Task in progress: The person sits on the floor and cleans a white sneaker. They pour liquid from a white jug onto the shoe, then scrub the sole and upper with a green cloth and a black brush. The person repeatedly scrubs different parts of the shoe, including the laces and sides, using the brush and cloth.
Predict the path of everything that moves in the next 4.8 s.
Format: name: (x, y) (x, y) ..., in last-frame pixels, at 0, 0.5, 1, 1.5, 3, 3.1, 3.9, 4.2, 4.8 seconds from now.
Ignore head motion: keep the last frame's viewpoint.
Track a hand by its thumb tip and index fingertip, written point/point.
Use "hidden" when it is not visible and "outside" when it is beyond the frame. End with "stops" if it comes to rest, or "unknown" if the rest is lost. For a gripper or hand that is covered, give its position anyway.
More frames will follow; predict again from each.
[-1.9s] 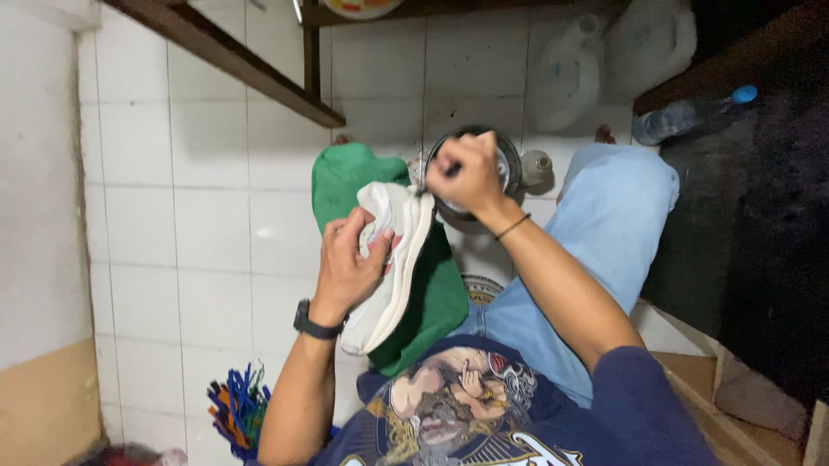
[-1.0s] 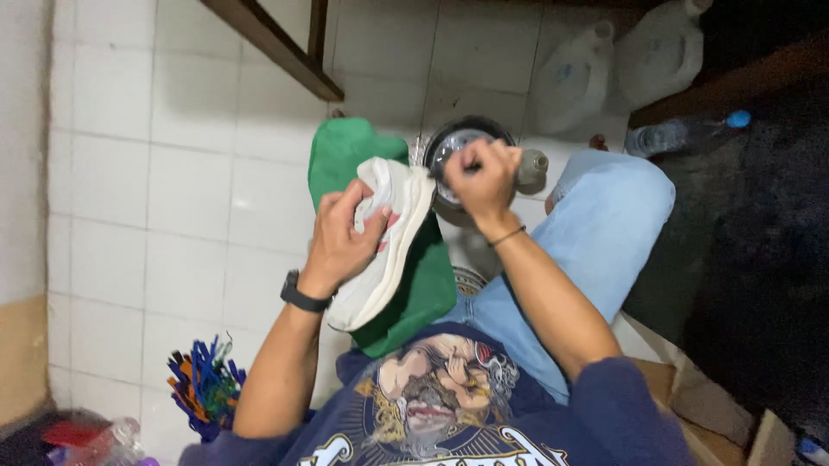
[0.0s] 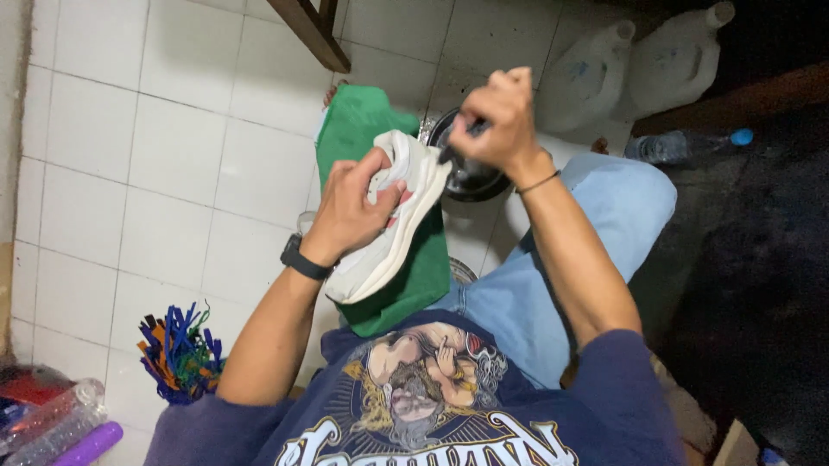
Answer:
small black brush: (469, 135) (458, 148) (447, 185) (438, 213) (435, 262) (442, 253) (408, 292) (414, 278) (468, 172)
left hand: (399, 185)/(385, 180) (403, 193)/(391, 179) (402, 193)/(388, 177) (403, 193)/(390, 178) (404, 190)/(394, 183) (405, 190)/(396, 181) (411, 192)/(403, 181) (408, 196)/(396, 178) (398, 192)/(388, 178)
right hand: (463, 118)/(472, 126) (445, 132)/(464, 136) (437, 172)/(452, 185) (418, 198)/(437, 209) (430, 251)/(430, 261) (432, 249)/(435, 263) (398, 285)/(419, 297) (401, 263)/(418, 275) (461, 151)/(464, 171)

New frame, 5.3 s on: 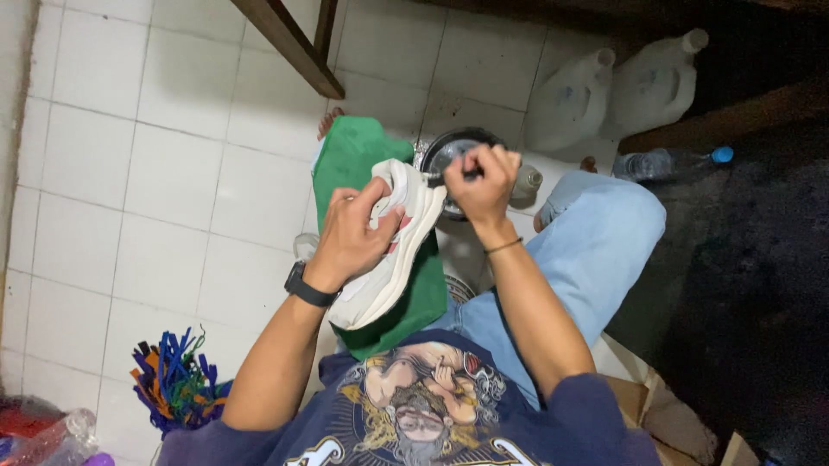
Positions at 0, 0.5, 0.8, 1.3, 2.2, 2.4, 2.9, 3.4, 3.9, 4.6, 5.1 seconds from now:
white sneaker: (389, 243) (390, 246) (388, 247) (390, 246) (388, 248) (388, 247) (404, 238) (546, 185) (576, 187) (465, 232) (412, 243)
small black brush: (464, 173) (457, 185) (463, 181) (472, 167) (482, 203) (473, 215) (500, 209) outside outside stops
small green cloth: hidden hidden hidden hidden hidden hidden hidden hidden hidden (630, 187) (478, 226)
left hand: (399, 217)/(388, 205) (402, 217)/(391, 206) (398, 217)/(387, 209) (399, 216)/(386, 208) (399, 214)/(383, 215) (405, 215)/(388, 224) (413, 196)/(401, 210) (576, 112)/(535, 144) (606, 120)/(583, 134) (496, 207)/(483, 218) (432, 217)/(425, 232)
right hand: (455, 161)/(470, 175) (449, 165)/(464, 184) (445, 168)/(463, 182) (458, 158)/(473, 167) (474, 181)/(481, 200) (469, 193)/(471, 213) (493, 178)/(495, 204) outside outside (548, 147)/(559, 124) (458, 155)/(463, 148)

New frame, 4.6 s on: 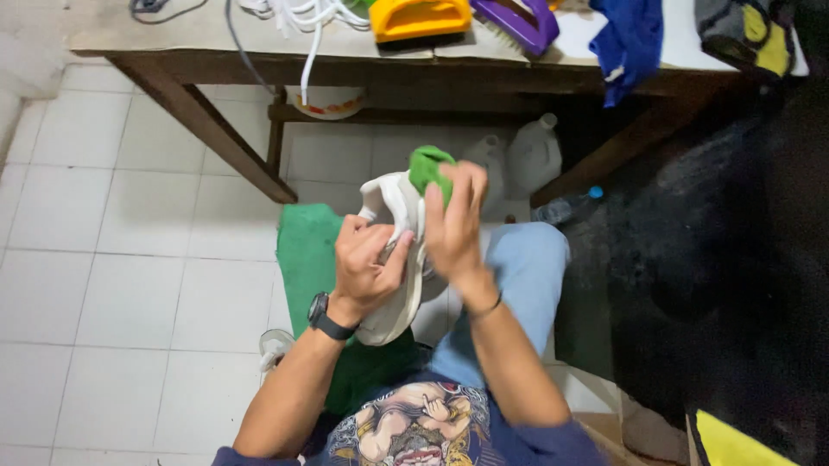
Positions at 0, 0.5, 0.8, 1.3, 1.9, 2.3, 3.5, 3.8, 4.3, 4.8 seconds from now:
white sneaker: (392, 256) (356, 275) (335, 275) (315, 275) (315, 273) (313, 268) (337, 285) (352, 248) (405, 197) (467, 129)
small green cloth: (431, 172) (372, 201) (348, 247) (337, 282) (349, 285) (358, 313) (370, 207) (406, 208) (542, 141) (642, 40)
left hand: (409, 233)/(403, 244) (367, 251)/(365, 265) (342, 251)/(338, 270) (314, 249)/(314, 265) (314, 252)/(317, 272) (302, 250)/(308, 265) (359, 275)/(350, 286) (348, 279)/(348, 275) (443, 233)/(380, 184) (490, 169)/(438, 95)
right hand: (434, 188)/(439, 174) (377, 204)/(379, 199) (351, 249)/(361, 250) (343, 285)/(346, 281) (348, 282)/(352, 281) (357, 315)/(365, 315) (360, 195)/(372, 206) (420, 179)/(410, 196) (544, 127)/(562, 131) outside

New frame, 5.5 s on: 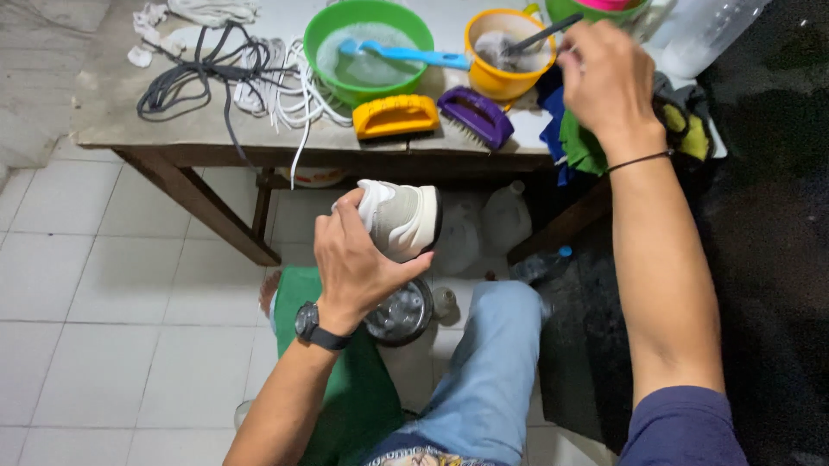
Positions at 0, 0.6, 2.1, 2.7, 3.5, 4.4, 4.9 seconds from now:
white sneaker: (395, 223) (342, 329) (333, 380) (327, 382) (332, 389) (334, 385) (337, 383)
small black brush: (541, 36) (431, 248) (399, 316) (386, 367) (378, 347) (378, 346) (396, 353)
left hand: (428, 254)/(361, 198) (389, 352)/(338, 285) (363, 440)/(357, 389) (361, 432)/(356, 395) (365, 453)/(359, 407) (362, 428)/(363, 404) (365, 427)/(361, 397)
right hand: (565, 53)/(570, 48) (443, 258)/(432, 250) (384, 310)/(410, 312) (367, 378)/(393, 363) (360, 345)/(384, 339) (358, 345)/(381, 342) (377, 350)/(397, 349)

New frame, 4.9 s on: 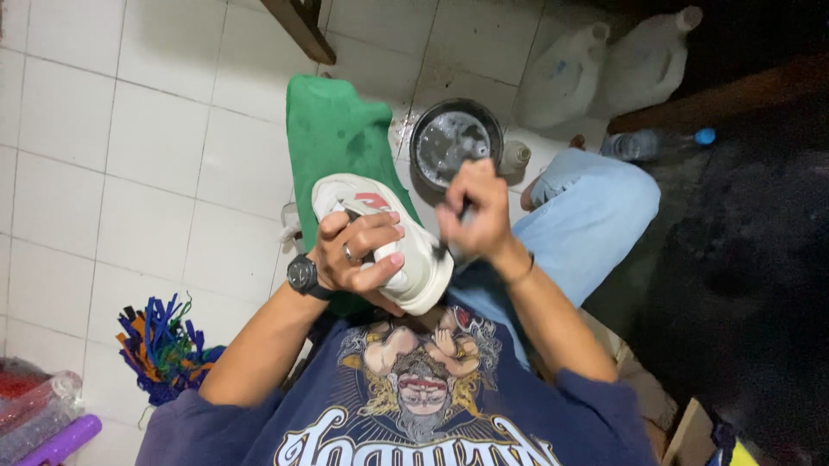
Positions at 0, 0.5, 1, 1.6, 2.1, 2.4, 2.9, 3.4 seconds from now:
white sneaker: (383, 242) (385, 241) (382, 243) (410, 234) (426, 219) (429, 209) (436, 197) (430, 190)
small black brush: (459, 220) (466, 231) (460, 224) (501, 216) (514, 220) (517, 212) (535, 188) (547, 178)
left hand: (407, 296)/(409, 267) (409, 316)/(410, 258) (406, 316)/(406, 258) (439, 304)/(447, 225) (473, 282)/(471, 192) (486, 259)/(482, 176) (491, 236)/(490, 150) (482, 234)/(479, 142)
right hand: (435, 208)/(458, 212) (434, 230)/(464, 226) (429, 227)/(459, 218) (471, 206)/(499, 210) (497, 203)/(520, 215) (500, 199)/(530, 212) (526, 166)/(548, 193) (540, 156)/(558, 174)

